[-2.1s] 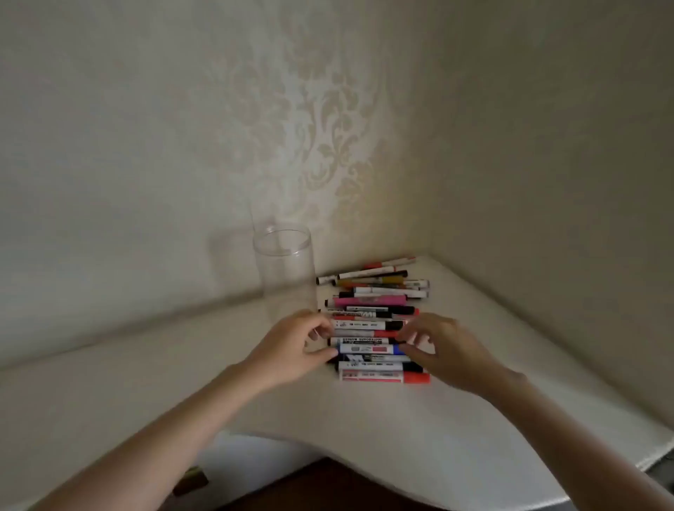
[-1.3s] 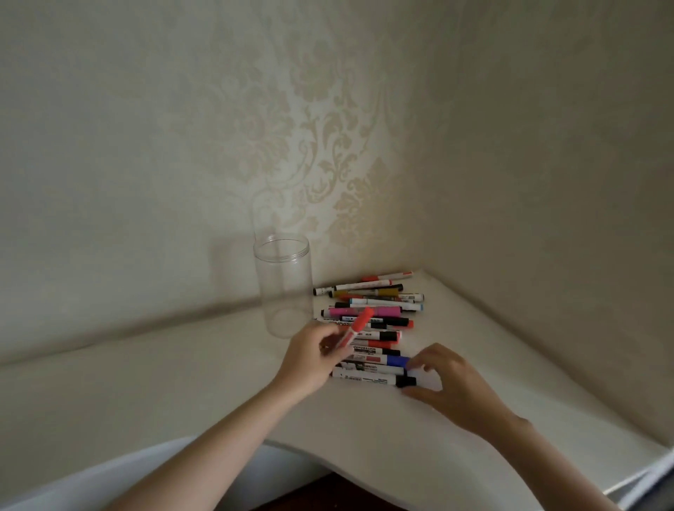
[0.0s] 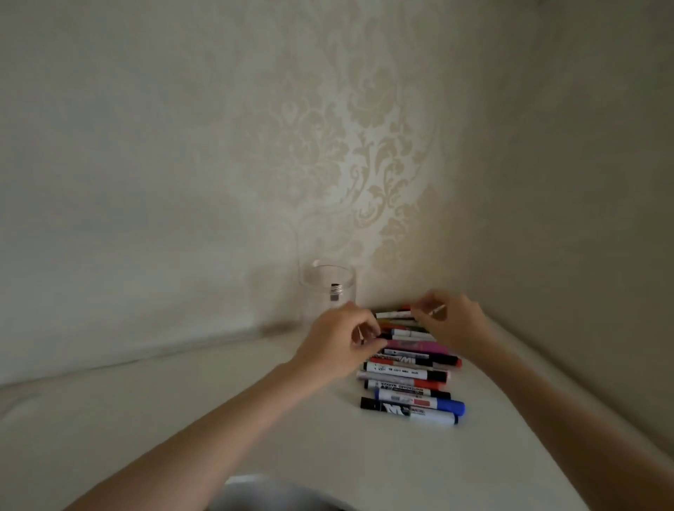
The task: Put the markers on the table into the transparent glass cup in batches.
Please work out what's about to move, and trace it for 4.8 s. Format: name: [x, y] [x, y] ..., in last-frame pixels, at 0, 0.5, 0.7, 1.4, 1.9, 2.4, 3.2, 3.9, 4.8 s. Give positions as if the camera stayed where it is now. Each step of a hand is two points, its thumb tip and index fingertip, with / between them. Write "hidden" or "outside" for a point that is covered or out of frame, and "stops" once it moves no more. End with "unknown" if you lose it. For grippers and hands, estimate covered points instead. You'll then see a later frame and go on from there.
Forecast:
red-capped white marker: [324, 296] [331, 328] [331, 328] [331, 328] [331, 328] [331, 328] [331, 328] [331, 328] hidden
black-and-white marker: [410, 411] [406, 412] [394, 366] [317, 307] [323, 331] [323, 331] [323, 331] hidden hidden
blue-capped white marker: [419, 401] [422, 402] [419, 402] [349, 263] [329, 317] [329, 317] [329, 317] [329, 317] hidden
black-capped marker with bold print: [406, 390] [406, 390] [406, 390] [406, 390] [406, 390] [406, 402] [416, 240] [326, 321] hidden
bunch of red- and black-capped markers: [405, 373] [405, 373] [405, 373] [405, 373] [405, 373] [405, 379] [335, 249] [341, 230] [327, 326]
red-capped white marker: hidden hidden hidden hidden hidden hidden [411, 383] [411, 383] [408, 408]
left hand: [382, 342]/[377, 336] [388, 408]/[391, 398] [379, 347]/[377, 338] [319, 258]/[323, 240] [392, 357]/[393, 343] [407, 386]/[409, 370] [347, 254]/[353, 253] [352, 228]/[355, 225] [390, 381]/[388, 360]
right hand: [412, 309]/[411, 308] [433, 400]/[432, 391] [437, 407]/[435, 392] [352, 250]/[363, 239] [442, 353]/[437, 342] [426, 399]/[433, 374] [434, 212]/[430, 213] [350, 194]/[344, 203] [411, 409]/[412, 388]

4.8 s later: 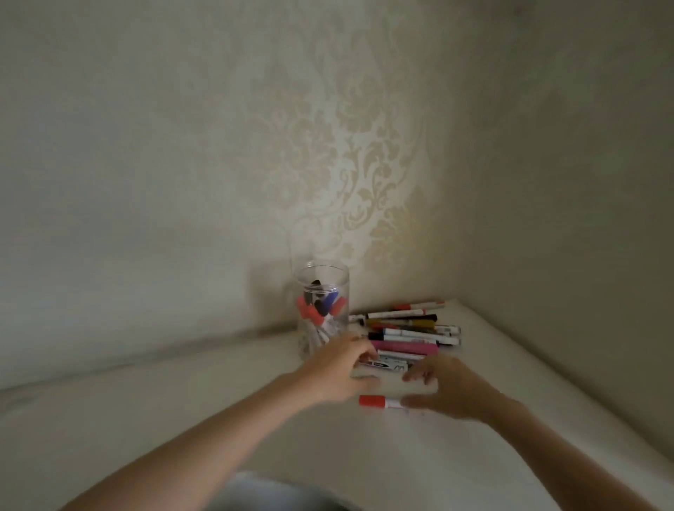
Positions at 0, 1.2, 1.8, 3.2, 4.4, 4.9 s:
red-capped white marker: [398, 402] [301, 271] hidden hidden hidden hidden
black-capped white marker: [385, 365] [411, 294] [323, 282] hidden hidden hidden
red-capped marker with red label: [391, 358] [391, 358] [391, 358] [313, 227] [329, 329] [329, 329]
pink marker: [404, 347] [404, 347] [404, 347] [365, 220] [335, 305] [335, 305]
white marker with light blue tip: [421, 336] [421, 336] [421, 336] [421, 336] [428, 337] [446, 320]
pair of black-capped white markers: hidden [394, 346] [394, 346] [394, 346] [405, 350] [410, 356]
left hand: [380, 377]/[379, 357] [306, 256]/[302, 247] [300, 270]/[305, 266] [309, 213]/[305, 184] [401, 345]/[407, 333] [404, 354]/[410, 342]
right hand: [402, 404]/[403, 384] [423, 305]/[413, 301] [340, 259]/[318, 260] [370, 204]/[377, 191] [430, 338]/[420, 324] [450, 326]/[446, 324]

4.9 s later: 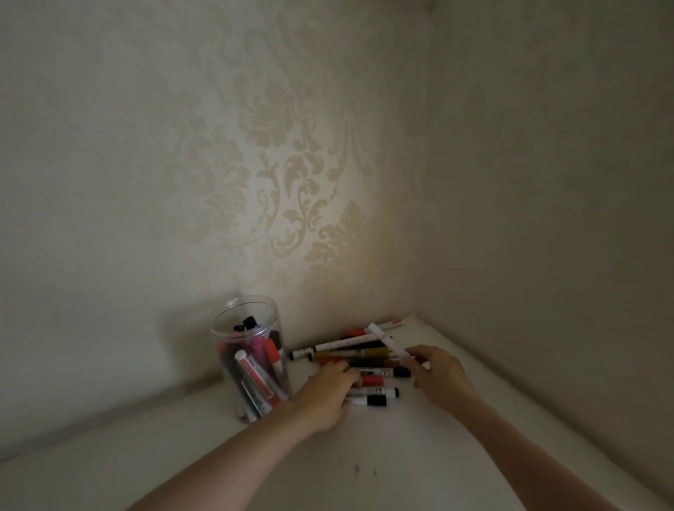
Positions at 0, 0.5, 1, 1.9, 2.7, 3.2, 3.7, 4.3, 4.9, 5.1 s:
white marker with light blue tip: [398, 347] [430, 334] [257, 269] [246, 343] hidden hidden hidden hidden hidden hidden
pair of black-capped white markers: [361, 396] [352, 379] [197, 273] [244, 279] [226, 382] hidden hidden hidden hidden hidden
red-capped marker with red label: [360, 380] [360, 380] [360, 380] [360, 380] [360, 380] [361, 380] [331, 360] [329, 340] [213, 295] [222, 306]
gold marker and red-tipped dark marker pair: [353, 355] [353, 355] [353, 355] [353, 355] [353, 355] [353, 355] [353, 355] [359, 363] [281, 279] [264, 294]
left hand: [355, 393]/[362, 377] [347, 388]/[348, 381] [215, 265]/[218, 267] [261, 281]/[263, 272] [239, 296]/[242, 289] [339, 374]/[325, 346] [338, 345]/[337, 355] [331, 329]/[328, 326] [211, 281]/[198, 246] [221, 292]/[215, 254]
right hand: [402, 354]/[399, 351] [435, 344]/[435, 335] [267, 250]/[276, 222] [249, 230]/[260, 209] [278, 431]/[290, 392] [369, 394]/[362, 403] [376, 356]/[376, 334] [375, 390]/[371, 372] [289, 268]/[296, 257] [264, 281]/[270, 266]

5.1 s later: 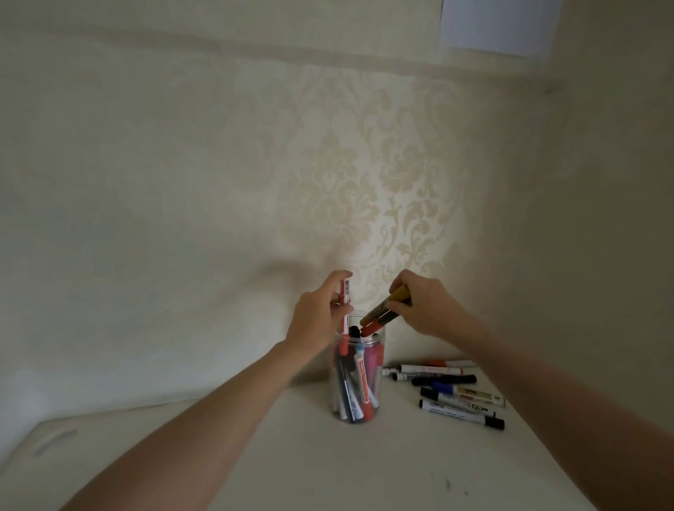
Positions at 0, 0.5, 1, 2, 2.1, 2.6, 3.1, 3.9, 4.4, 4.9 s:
gold marker and red-tipped dark marker pair: [384, 311] [372, 317] [364, 335] [364, 335] [364, 335] hidden hidden hidden hidden hidden
black-capped white marker: [462, 414] [462, 414] [462, 414] [459, 414] [458, 415] [449, 320] [345, 301] [340, 316] [341, 313] [353, 301]
black-capped white marker: [458, 401] [458, 401] [458, 401] [459, 403] [459, 402] [464, 337] [381, 286] [363, 307] [356, 323] hidden
left hand: [351, 303]/[351, 272] [348, 316]/[346, 319] [352, 317]/[357, 312] [444, 414]/[446, 396] [442, 414]/[442, 396] [428, 299]/[427, 286] [341, 281]/[340, 272] [340, 293]/[339, 291] [335, 289]/[334, 286] [357, 276]/[356, 276]
right hand: [388, 300]/[392, 289] [362, 289]/[372, 292] [369, 300]/[372, 305] [473, 403]/[469, 394] [471, 406]/[471, 400] [470, 339]/[470, 337] [386, 278]/[392, 260] [364, 289]/[372, 283] [357, 305]/[364, 308] [334, 367]/[376, 305]

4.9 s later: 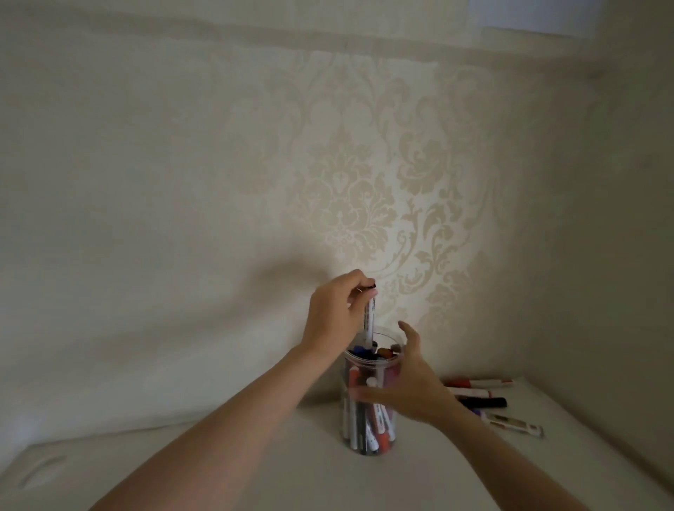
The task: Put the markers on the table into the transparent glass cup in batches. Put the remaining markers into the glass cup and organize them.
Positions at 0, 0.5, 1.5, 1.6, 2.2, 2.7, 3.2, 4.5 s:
black-capped white marker: [369, 319] [380, 342] [381, 328] [383, 330] [396, 359] hidden hidden hidden
white marker with red print: [447, 391] [447, 391] [447, 391] [447, 391] hidden hidden hidden [359, 317]
blue-capped marker with gold label: [508, 422] [508, 422] [508, 422] [508, 422] [508, 422] [508, 422] [502, 421] [471, 323]
left hand: [373, 289]/[372, 289] [385, 322]/[383, 316] [392, 411]/[364, 341] [394, 410]/[369, 350] [391, 369]/[369, 333] [373, 350]/[379, 340] [490, 397]/[497, 386] [358, 295]/[356, 279]
right hand: [347, 395]/[394, 321] [379, 407]/[382, 347] [371, 309]/[377, 303] [371, 315]/[376, 309] [380, 330]/[377, 331] [394, 349]/[401, 347] [496, 413]/[495, 401] [488, 301]/[500, 291]

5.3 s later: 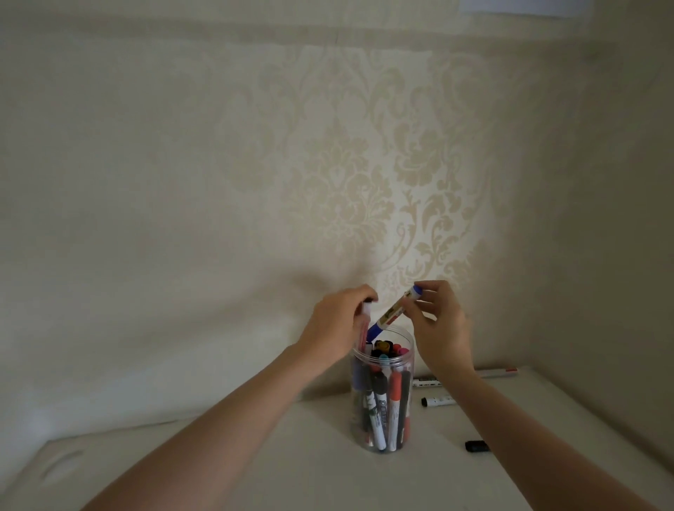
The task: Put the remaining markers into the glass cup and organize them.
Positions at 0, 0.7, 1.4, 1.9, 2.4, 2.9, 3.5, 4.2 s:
clear cup: [382, 392] [382, 392] [382, 392] [396, 421] [422, 443] stops
blue-capped marker with gold label: [394, 313] [405, 314] [369, 325] [391, 349] [407, 379] [405, 376] [413, 358] [417, 328]
all-black marker: [481, 446] [481, 446] [481, 446] [481, 446] [481, 446] [481, 446] [481, 446] outside
left hand: [365, 310]/[375, 296] [362, 335]/[359, 352] [376, 339]/[361, 324] [401, 425]/[390, 350] [436, 435]/[410, 357] [406, 354]/[412, 337] [418, 321]/[406, 318] [401, 269]/[393, 270]
right hand: [406, 298]/[414, 286] [420, 293]/[426, 281] [372, 297]/[373, 290] [399, 327]/[395, 321] [399, 340]/[400, 338] [429, 364]/[427, 358] [438, 355]/[428, 351] [547, 461]/[547, 465]

